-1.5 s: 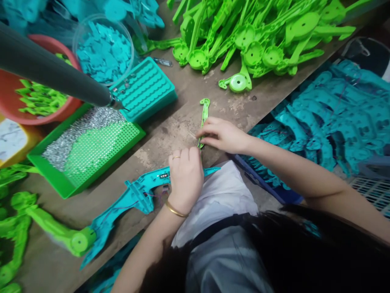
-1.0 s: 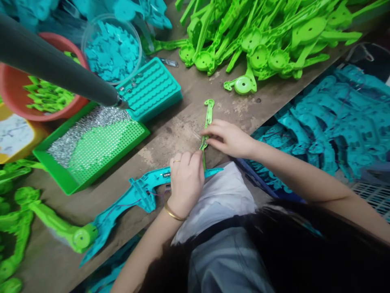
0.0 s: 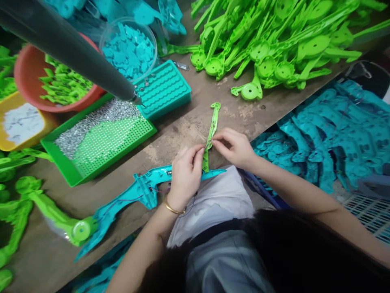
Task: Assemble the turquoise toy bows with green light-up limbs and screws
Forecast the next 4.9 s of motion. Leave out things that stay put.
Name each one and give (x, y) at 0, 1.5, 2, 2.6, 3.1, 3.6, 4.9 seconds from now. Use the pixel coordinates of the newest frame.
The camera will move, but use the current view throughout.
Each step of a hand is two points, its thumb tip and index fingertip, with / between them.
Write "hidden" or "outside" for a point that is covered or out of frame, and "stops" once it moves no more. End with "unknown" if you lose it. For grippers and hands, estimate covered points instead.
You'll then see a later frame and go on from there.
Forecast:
green limb half with wire channel: (211, 137) (210, 128) (210, 126) (210, 124) (211, 126) (208, 134) (211, 130)
right hand: (213, 143)/(212, 144) (208, 143)/(203, 143) (209, 142)/(206, 144) (208, 144)/(207, 145) (208, 144)/(204, 142) (208, 145)/(204, 141) (214, 134)/(211, 134)

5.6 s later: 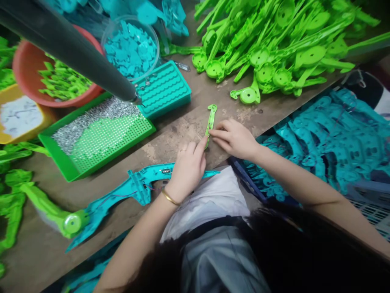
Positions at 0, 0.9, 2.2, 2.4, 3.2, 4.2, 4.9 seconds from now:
turquoise bow body with wiring and green limb: (139, 186) (139, 186) (139, 186) (139, 186) (123, 191) (141, 193) (130, 189)
green limb half with wire channel: (209, 130) (205, 141) (204, 141) (204, 140) (207, 133) (210, 135) (205, 146)
left hand: (203, 156)/(207, 139) (191, 166)/(191, 164) (183, 171)/(188, 165) (181, 169)/(186, 162) (162, 174)/(174, 168) (165, 172)/(174, 172) (173, 183)/(175, 172)
right hand: (215, 139)/(207, 133) (204, 152)/(203, 147) (201, 154)/(204, 148) (200, 155)/(204, 148) (185, 171)/(187, 167) (181, 172)/(181, 170) outside

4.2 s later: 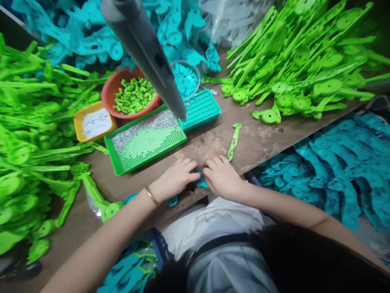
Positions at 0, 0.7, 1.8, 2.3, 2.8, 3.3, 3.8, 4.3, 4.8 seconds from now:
turquoise bow body with wiring and green limb: (171, 194) (162, 188) (171, 190) (170, 190) (170, 189) (169, 189) (169, 190) (162, 186) (161, 185)
green limb half with wire channel: (232, 148) (229, 158) (232, 155) (232, 156) (233, 155) (236, 155) (233, 157) (225, 153) (224, 154)
clear plastic limb insert: hidden (215, 5) (282, 123) (243, 153) (233, 155) (231, 156) (232, 156) (233, 153) (233, 153)
left hand: (193, 177)/(199, 179) (199, 188)/(201, 178) (226, 189)/(227, 175) (237, 192)/(222, 171) (236, 192)/(222, 171) (236, 191)/(222, 172) (232, 192)/(230, 174) (220, 183)/(220, 169) (218, 182)/(220, 169)
right hand: (205, 179)/(206, 177) (207, 33)/(213, 35) (255, 136)/(261, 123) (247, 155)/(247, 155) (236, 158)/(241, 158) (235, 160)/(243, 162) (239, 140)/(245, 137) (238, 120)/(241, 118) (262, 59)/(252, 62)

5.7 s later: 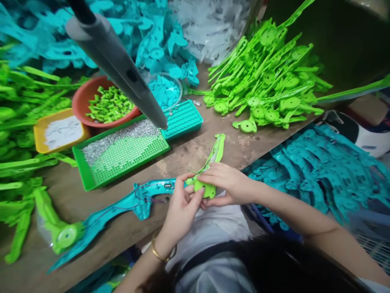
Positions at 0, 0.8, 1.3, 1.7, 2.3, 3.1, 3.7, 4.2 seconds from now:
turquoise bow body with wiring and green limb: (141, 199) (138, 199) (137, 200) (140, 196) (136, 193) (136, 193) (131, 195) (136, 192)
green limb cover half: (213, 164) (210, 158) (211, 157) (209, 163) (220, 154) (225, 157) (231, 165) (232, 167)
left hand: (203, 188)/(196, 176) (192, 197)/(184, 181) (203, 195)/(202, 179) (201, 195)/(202, 177) (221, 165)/(216, 170) (213, 177)/(211, 177) (206, 186)/(199, 181) (206, 185)/(201, 181)
right hand: (208, 204)/(198, 179) (193, 195)/(188, 172) (198, 186)/(188, 166) (216, 139)/(220, 134) (223, 143)/(226, 132) (206, 170)/(211, 167) (205, 182)/(207, 175) (205, 184)/(209, 173)

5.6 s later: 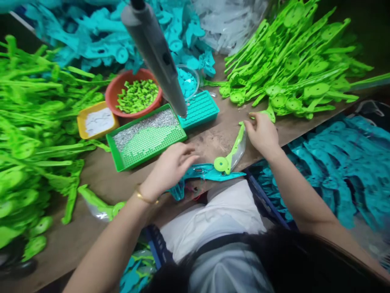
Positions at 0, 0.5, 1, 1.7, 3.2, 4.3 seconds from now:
left hand: (197, 159)/(194, 154) (163, 183)/(166, 180) (174, 177)/(178, 172) (181, 176)/(186, 174) (181, 188)/(181, 182) (178, 179)/(181, 176)
right hand: (243, 123)/(245, 119) (205, 202)/(204, 202) (198, 196)/(197, 192) (187, 200)/(186, 197) (187, 168)/(184, 166) (186, 168)/(183, 166)

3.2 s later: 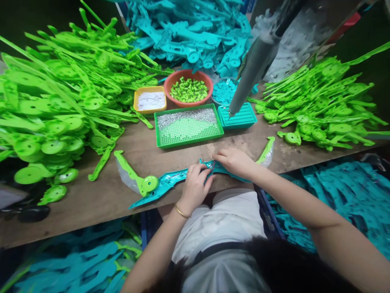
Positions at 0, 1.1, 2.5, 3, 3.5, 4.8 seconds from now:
turquoise bow body with wiring and green limb: (204, 168) (208, 168) (208, 168) (208, 167) (207, 164) (216, 165)
left hand: (212, 176)/(212, 171) (211, 168)/(212, 166) (216, 172)/(216, 171) (216, 170)/(216, 169) (215, 170)/(215, 168) (216, 169)/(219, 165)
right hand: (218, 161)/(213, 159) (219, 160)/(214, 158) (215, 163)/(214, 163) (215, 163)/(213, 162) (215, 162)/(212, 162) (232, 159)/(229, 159)

